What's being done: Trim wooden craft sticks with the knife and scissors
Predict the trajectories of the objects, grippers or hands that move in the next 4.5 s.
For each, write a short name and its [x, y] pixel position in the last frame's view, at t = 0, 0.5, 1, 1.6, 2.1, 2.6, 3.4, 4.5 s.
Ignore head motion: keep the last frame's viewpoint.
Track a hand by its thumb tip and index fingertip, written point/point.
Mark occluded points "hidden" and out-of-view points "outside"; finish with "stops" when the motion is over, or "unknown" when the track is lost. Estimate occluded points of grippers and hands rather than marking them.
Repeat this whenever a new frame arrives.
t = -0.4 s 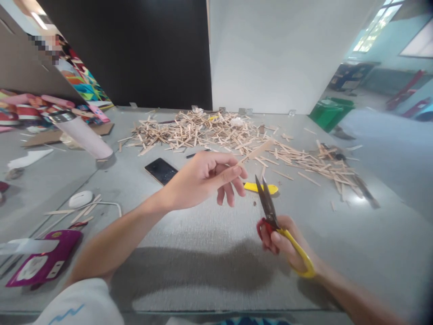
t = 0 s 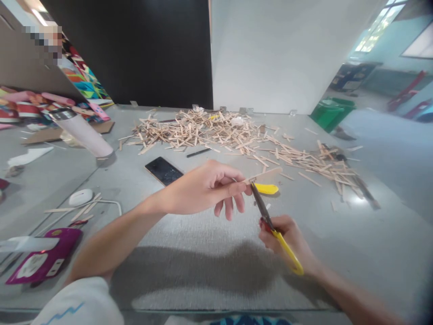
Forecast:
red and yellow handled scissors: [275, 232] [273, 232] [272, 228] [275, 231] [269, 234] [268, 232] [268, 235] [265, 230]
wooden craft stick: [262, 176] [259, 183] [248, 160] [245, 171] [237, 185] [230, 186] [230, 193] [239, 178]
left hand: [253, 185]/[249, 201] [246, 184]/[243, 201] [243, 175]/[221, 192] [236, 182]/[239, 198] [230, 184]/[225, 202] [232, 173]/[224, 185] [237, 177]/[232, 191] [238, 191]/[240, 192]
right hand: [255, 231]/[273, 246] [254, 232]/[274, 245] [255, 229]/[270, 246] [258, 236]/[275, 252] [253, 239]/[275, 252] [254, 234]/[269, 251] [257, 235]/[267, 247] [256, 230]/[269, 257]

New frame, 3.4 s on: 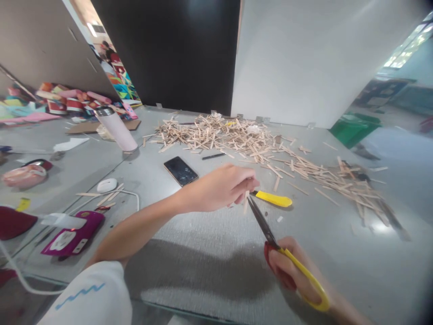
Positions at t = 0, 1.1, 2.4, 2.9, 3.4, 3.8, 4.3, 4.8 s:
red and yellow handled scissors: [279, 249] [278, 243] [275, 243] [274, 242] [276, 230] [278, 228] [278, 238] [281, 236]
wooden craft stick: [246, 200] [256, 186] [255, 190] [252, 190] [256, 187] [258, 189] [245, 193] [246, 192]
left hand: [254, 185]/[248, 198] [254, 199]/[255, 200] [247, 190]/[255, 199] [245, 190]/[256, 198] [250, 190]/[257, 197] [250, 192]/[256, 198] [244, 198]/[248, 193] [246, 197]/[246, 199]
right hand: [268, 246]/[277, 262] [269, 242]/[279, 273] [262, 243]/[271, 269] [258, 243]/[278, 282] [269, 227]/[279, 263] [271, 225]/[284, 257] [268, 236]/[293, 272] [276, 225]/[288, 267]

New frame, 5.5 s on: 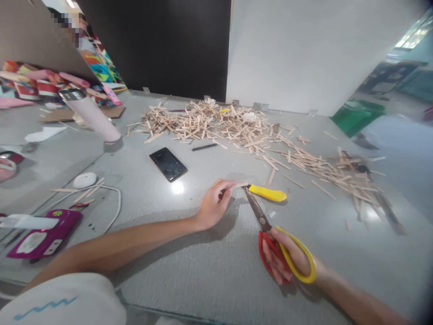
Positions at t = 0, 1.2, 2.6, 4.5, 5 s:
red and yellow handled scissors: [270, 233] [279, 243] [276, 247] stops
wooden craft stick: [238, 185] [245, 179] [247, 186] [245, 190] [245, 191]
left hand: [233, 188]/[238, 186] [245, 185]/[234, 181] [249, 184]/[247, 187] unknown
right hand: [268, 226]/[271, 265] [273, 244]/[269, 259] [268, 250]/[274, 271] [256, 239]/[276, 270] [256, 239]/[277, 271]

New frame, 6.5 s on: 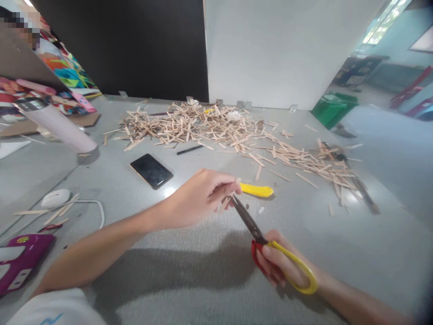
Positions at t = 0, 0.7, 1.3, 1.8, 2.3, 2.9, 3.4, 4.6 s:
wooden craft stick: [231, 193] [228, 196] [229, 192] [233, 189] [231, 190] [232, 188] [234, 173] [233, 184]
right hand: [258, 247]/[272, 276] [249, 245]/[273, 271] [248, 245]/[272, 271] [250, 238]/[275, 268] [257, 237]/[277, 273] [255, 238]/[274, 274] [262, 237]/[274, 273] [259, 249]/[277, 277]

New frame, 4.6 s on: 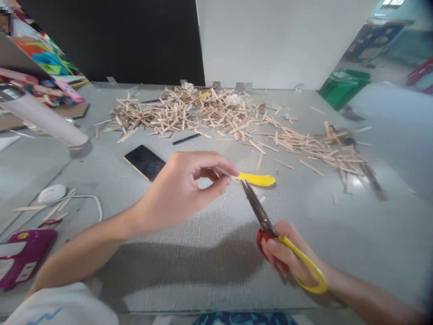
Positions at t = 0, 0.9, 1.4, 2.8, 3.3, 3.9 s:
wooden craft stick: [230, 174] [229, 183] [230, 184] [229, 188] [228, 187] [237, 175]
right hand: [259, 240]/[278, 265] [250, 241]/[276, 264] [251, 239]/[281, 257] [249, 240]/[277, 264] [260, 230]/[282, 267] [270, 244]/[271, 268]

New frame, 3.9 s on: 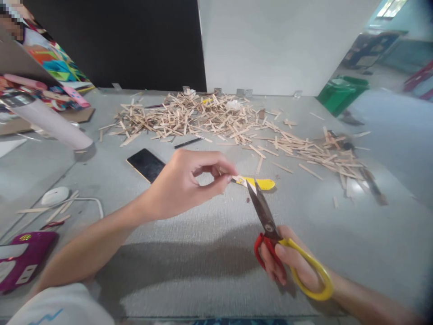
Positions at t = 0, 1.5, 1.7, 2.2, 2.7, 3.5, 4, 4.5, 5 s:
red and yellow handled scissors: [277, 239] [279, 234] [277, 229] [276, 233] [273, 236] [272, 236] [271, 234] [270, 235] [267, 238]
wooden craft stick: [237, 179] [224, 172] [229, 192] [246, 169] [241, 170] [241, 174] [240, 175] [236, 180] [232, 186]
left hand: [229, 177]/[236, 180] [234, 174]/[228, 177] [243, 199]/[249, 188] [256, 182]/[250, 181] [243, 188]/[247, 174] [242, 192]/[247, 177] [243, 193]/[247, 180] [242, 170]/[242, 188] [237, 179]/[232, 199]
right hand: [269, 248]/[271, 273] [265, 234]/[274, 262] [270, 232]/[269, 258] [262, 233]/[268, 260] [259, 237]/[267, 262] [255, 234]/[270, 260] [251, 234]/[273, 265] [250, 237]/[280, 266] [249, 236]/[278, 270]

